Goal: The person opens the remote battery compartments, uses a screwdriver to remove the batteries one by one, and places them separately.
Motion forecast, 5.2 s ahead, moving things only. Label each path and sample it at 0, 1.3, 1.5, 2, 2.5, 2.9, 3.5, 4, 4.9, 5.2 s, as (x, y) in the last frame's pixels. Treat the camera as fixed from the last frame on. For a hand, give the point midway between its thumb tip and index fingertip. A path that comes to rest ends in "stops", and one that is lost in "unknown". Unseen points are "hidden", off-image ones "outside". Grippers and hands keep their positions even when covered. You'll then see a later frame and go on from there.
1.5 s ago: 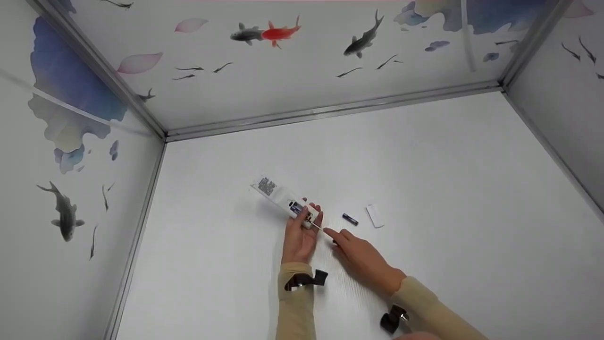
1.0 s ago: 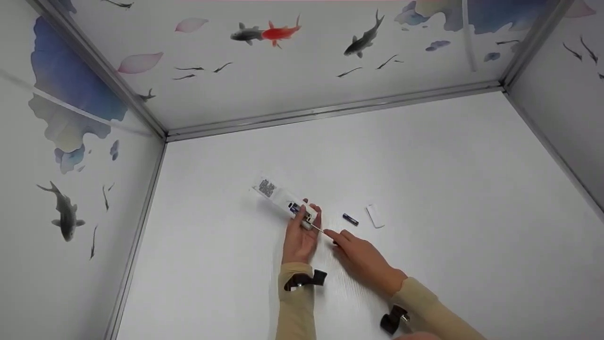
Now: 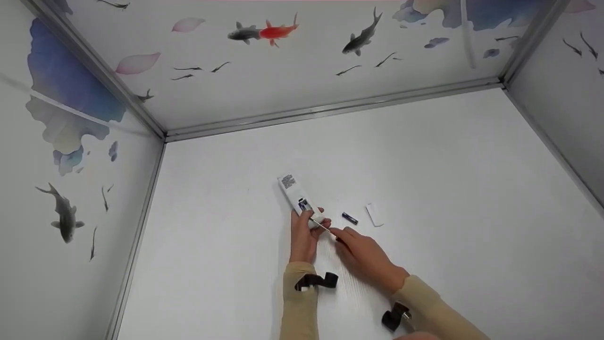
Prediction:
white remote control: (300, 200) (329, 199) stops
black and yellow screwdriver: (337, 239) (353, 211) (354, 210) (354, 210) (350, 213) stops
left hand: (315, 208) (332, 207) stops
right hand: (337, 237) (354, 213) (356, 212) (356, 213) stops

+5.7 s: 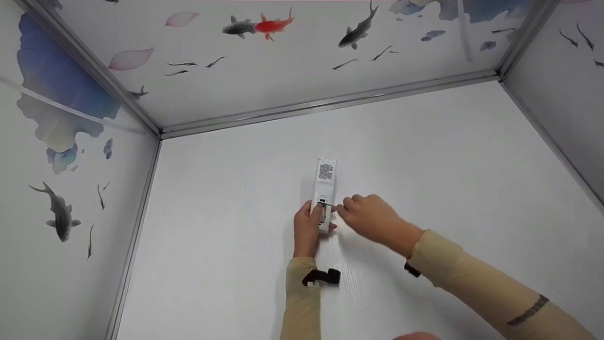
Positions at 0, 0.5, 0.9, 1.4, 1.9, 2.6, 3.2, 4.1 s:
white remote control: (324, 195) (327, 194) (324, 193) (322, 192) (322, 191) (318, 191) (316, 191) (311, 186)
black and yellow screwdriver: (344, 210) (353, 210) (351, 211) (349, 212) (349, 221) stops
left hand: (327, 205) (329, 204) (328, 202) (327, 201) (328, 201) (323, 200) (323, 201) (318, 196)
right hand: (350, 213) (358, 213) (354, 216) (351, 216) (350, 224) (342, 228) stops

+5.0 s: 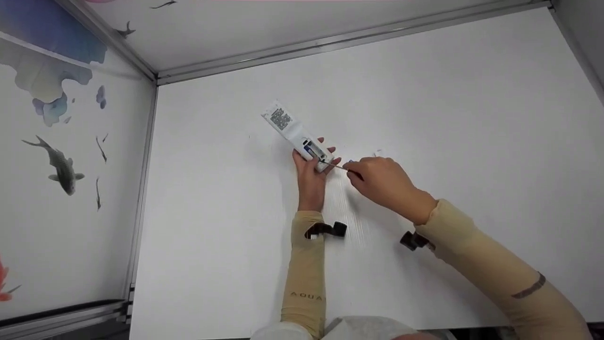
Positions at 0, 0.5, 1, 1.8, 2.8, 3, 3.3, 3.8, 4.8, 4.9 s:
white remote control: (298, 138) (299, 137) (286, 142) (288, 138) (294, 137) (290, 136) (289, 135) (291, 134) (313, 135) (314, 136)
black and yellow screwdriver: (350, 171) (347, 168) (339, 173) (343, 168) (342, 166) (347, 164) (356, 157) (369, 159) (428, 158) (426, 158)
blue and black battery: (311, 153) (312, 151) (299, 152) (301, 147) (306, 146) (303, 146) (303, 146) (303, 146) (316, 147) (318, 149)
right hand: (350, 173) (347, 170) (338, 175) (342, 171) (341, 167) (347, 164) (358, 159) (373, 162) (431, 153) (431, 148)

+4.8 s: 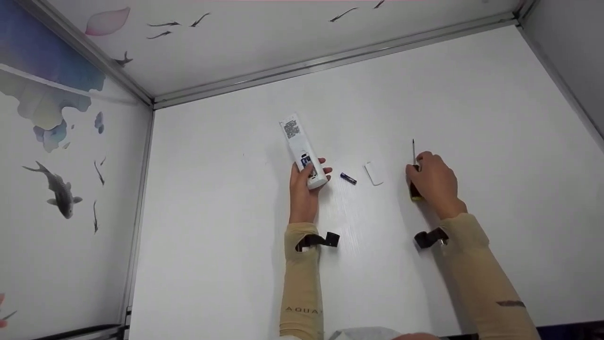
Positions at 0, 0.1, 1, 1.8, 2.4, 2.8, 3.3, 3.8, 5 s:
white remote control: (303, 152) (305, 153) (301, 152) (306, 150) (311, 151) (313, 150) (313, 149) (304, 155) (297, 166)
blue and black battery: (307, 163) (309, 165) (312, 165) (318, 163) (323, 164) (325, 163) (325, 164) (323, 166) (368, 183)
left hand: (314, 160) (315, 160) (309, 158) (315, 158) (321, 159) (320, 160) (319, 160) (312, 161) (302, 166)
right hand: (417, 165) (416, 160) (323, 166) (326, 169) (333, 173) (333, 173) (328, 174) (332, 175) (377, 193)

